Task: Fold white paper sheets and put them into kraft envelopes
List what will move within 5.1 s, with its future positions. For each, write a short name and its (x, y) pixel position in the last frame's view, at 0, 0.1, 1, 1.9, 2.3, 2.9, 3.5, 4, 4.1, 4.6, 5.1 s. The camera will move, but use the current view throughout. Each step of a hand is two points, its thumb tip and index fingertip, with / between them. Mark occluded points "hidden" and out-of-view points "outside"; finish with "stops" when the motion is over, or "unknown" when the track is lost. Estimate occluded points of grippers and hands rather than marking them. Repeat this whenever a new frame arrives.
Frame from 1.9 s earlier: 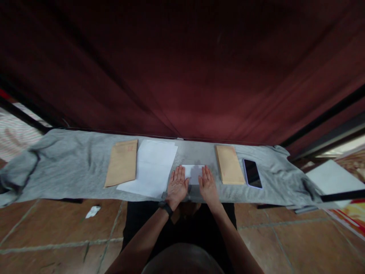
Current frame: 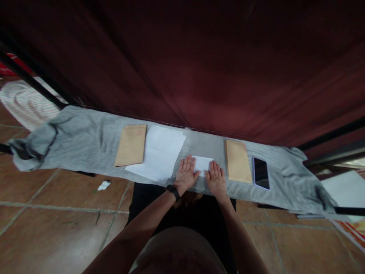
left hand: (199, 172)/(194, 159) (199, 172)/(195, 159) (197, 173)/(193, 160) (192, 174)/(198, 168) (185, 172)/(194, 167) (192, 157)/(192, 160) (192, 160)/(191, 160) (206, 169)/(207, 160) (207, 171)/(208, 160) (204, 173)/(201, 160) (202, 173)/(199, 160)
right hand: (207, 174)/(211, 163) (209, 175)/(212, 164) (206, 179)/(210, 168) (205, 177)/(205, 167) (207, 175)/(203, 167) (219, 159)/(217, 162) (203, 168)/(204, 160) (200, 174)/(200, 162) (200, 174)/(200, 162) (205, 173)/(208, 162) (209, 176)/(215, 166)

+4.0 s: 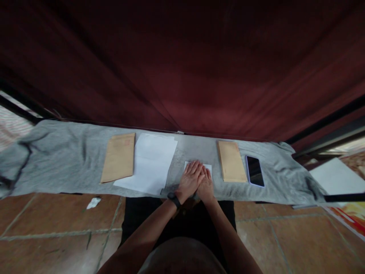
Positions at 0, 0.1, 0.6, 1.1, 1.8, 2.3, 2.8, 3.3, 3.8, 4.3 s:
left hand: (200, 174)/(201, 164) (202, 176)/(201, 164) (199, 179)/(195, 165) (196, 178)/(193, 165) (195, 177)/(189, 164) (192, 177)/(188, 165) (188, 177)/(186, 165) (195, 176)/(193, 164) (191, 176)/(192, 165) (189, 176)/(189, 164)
right hand: (195, 179)/(194, 167) (195, 180)/(194, 167) (200, 178)/(202, 166) (204, 181)/(209, 169) (206, 180)/(209, 168) (198, 173)/(200, 163) (200, 173)/(204, 163) (204, 174)/(205, 163) (199, 178)/(202, 166) (205, 178)/(208, 167)

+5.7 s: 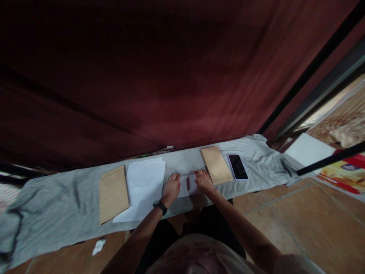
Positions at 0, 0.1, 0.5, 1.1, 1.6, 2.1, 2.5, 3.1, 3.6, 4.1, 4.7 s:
folded white paper: (188, 185) (188, 185) (188, 177) (188, 184) stops
left hand: (178, 184)/(181, 175) (178, 184)/(181, 176) (177, 176)/(179, 176) (179, 199)/(185, 194) (176, 199)/(183, 194) (180, 200)/(185, 196) (179, 201)/(185, 195) (189, 193)/(189, 182) (188, 193)/(187, 181) (188, 192)/(187, 181) (184, 192)/(182, 181)
right hand: (196, 180)/(194, 173) (197, 180)/(194, 175) (196, 171)/(194, 171) (201, 194)/(196, 191) (188, 192)/(184, 184) (191, 190)/(187, 181) (191, 192)/(187, 183) (190, 194)/(187, 182) (191, 192)/(190, 182) (195, 190)/(193, 181) (191, 189)/(191, 178)

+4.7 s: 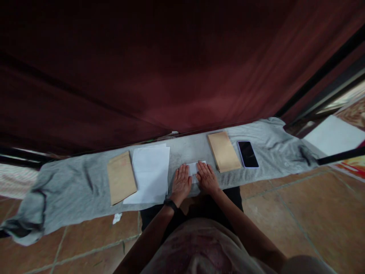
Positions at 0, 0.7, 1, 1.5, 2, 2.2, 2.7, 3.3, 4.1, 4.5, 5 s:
left hand: (189, 178)/(188, 167) (193, 178)/(192, 166) (193, 178)/(189, 167) (191, 178)/(188, 166) (188, 178)/(185, 167) (188, 178)/(184, 167) (187, 178)/(183, 167) (186, 178)/(182, 168) (188, 181)/(185, 170) (188, 181)/(184, 170) (182, 175)/(177, 166)
right hand: (197, 176)/(197, 165) (201, 176)/(202, 164) (201, 176)/(202, 164) (196, 176)/(196, 165) (198, 176)/(200, 164) (201, 176)/(203, 164) (204, 177)/(206, 166) (202, 180)/(205, 168) (204, 179)/(206, 168) (204, 169)/(207, 164) (204, 167)/(204, 170)

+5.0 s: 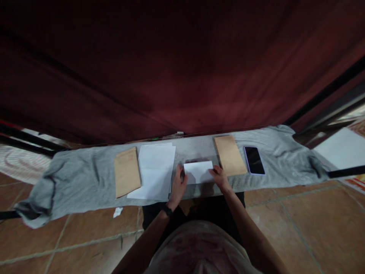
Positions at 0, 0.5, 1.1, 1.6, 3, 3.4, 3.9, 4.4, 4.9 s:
left hand: (187, 175)/(182, 165) (188, 171)/(187, 173) (188, 180)/(187, 174) (199, 181)/(201, 170) (194, 178)/(188, 167) (197, 175)/(196, 165) (192, 176)/(188, 166) (189, 179)/(187, 169) (188, 177)/(185, 165)
right hand: (209, 169)/(209, 171) (208, 167)/(209, 170) (201, 177)/(199, 167) (202, 181)/(198, 170) (208, 187)/(213, 174) (200, 177)/(200, 167) (205, 179)/(210, 168) (207, 184)/(213, 171) (208, 183)/(212, 171)

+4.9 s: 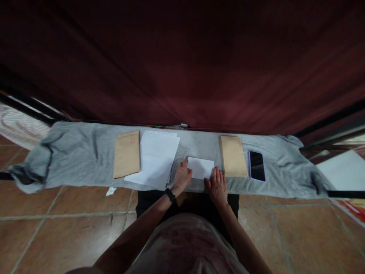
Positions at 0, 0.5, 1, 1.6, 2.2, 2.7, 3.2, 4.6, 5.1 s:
kraft envelope: (127, 154) (127, 154) (127, 154) (127, 154) (127, 154) (127, 154) (127, 154) (181, 173) (185, 172)
left hand: (189, 170)/(187, 158) (189, 170)/(193, 165) (187, 170)/(186, 175) (187, 170)/(188, 174) (187, 172)/(188, 174) (187, 170)/(189, 171) (132, 163)/(117, 159) (175, 185)/(174, 182) (185, 193)/(184, 192)
right hand: (207, 180)/(214, 169) (215, 181)/(211, 174) (212, 168)/(211, 168) (192, 174)/(193, 164) (200, 177)/(202, 166) (214, 169)/(218, 164) (209, 185)/(210, 181) unknown

